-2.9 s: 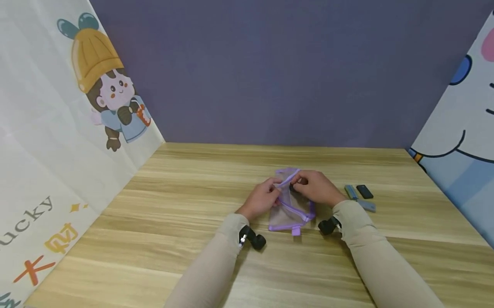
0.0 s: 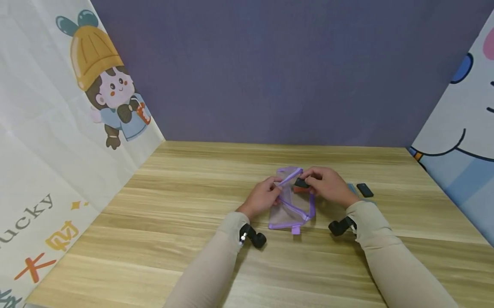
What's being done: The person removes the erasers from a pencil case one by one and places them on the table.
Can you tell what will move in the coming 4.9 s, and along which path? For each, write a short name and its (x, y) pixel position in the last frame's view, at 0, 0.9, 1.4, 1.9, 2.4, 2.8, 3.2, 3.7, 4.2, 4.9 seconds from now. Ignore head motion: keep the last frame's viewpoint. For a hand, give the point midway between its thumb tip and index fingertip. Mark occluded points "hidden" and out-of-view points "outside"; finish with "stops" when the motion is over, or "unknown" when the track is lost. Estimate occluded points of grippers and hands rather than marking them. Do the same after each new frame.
short black eraser: (302, 182) (313, 185) (316, 183) (319, 189) (321, 190) (325, 195) (330, 196) (341, 184) (344, 184) (347, 187)
right hand: (306, 179) (319, 181) (321, 179) (325, 184) (328, 185) (331, 190) (337, 191) (346, 180) (348, 179) (351, 181)

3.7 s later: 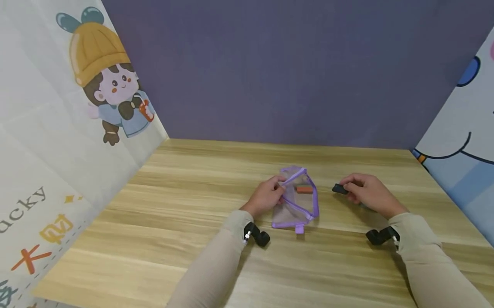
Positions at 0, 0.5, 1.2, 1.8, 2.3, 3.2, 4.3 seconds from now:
short black eraser: (340, 189) (343, 189) (347, 192) (343, 193) (342, 192) (341, 202) (341, 202)
right hand: (346, 184) (348, 184) (352, 185) (348, 186) (350, 187) (353, 189) (334, 184)

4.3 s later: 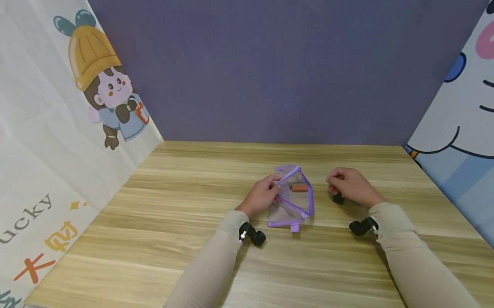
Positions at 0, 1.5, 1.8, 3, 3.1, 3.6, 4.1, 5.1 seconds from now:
right hand: (331, 181) (307, 185) (305, 184) (307, 190) (307, 190) (306, 190) (305, 192) (306, 186)

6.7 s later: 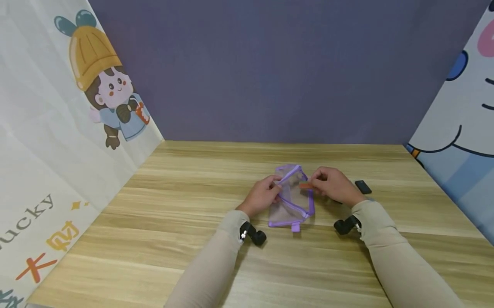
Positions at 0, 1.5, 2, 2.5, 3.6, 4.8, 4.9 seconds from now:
orange and gray eraser: (306, 185) (308, 183) (310, 183) (315, 183) (329, 182) (344, 195) (344, 197)
right hand: (313, 183) (315, 180) (318, 180) (322, 181) (337, 177) (351, 189) (352, 190)

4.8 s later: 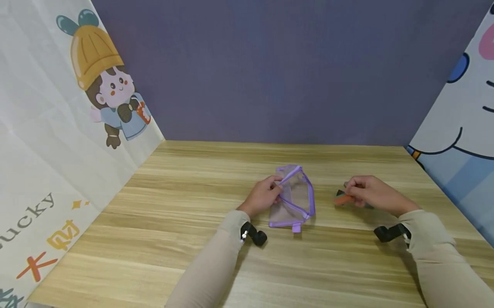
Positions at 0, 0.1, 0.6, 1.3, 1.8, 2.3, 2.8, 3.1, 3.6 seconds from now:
orange and gray eraser: (343, 199) (343, 201) (347, 203) (351, 206) (353, 207) (356, 210) stops
right hand: (351, 193) (352, 194) (353, 197) (357, 201) (362, 202) (365, 205) (364, 192) (363, 191) (360, 187)

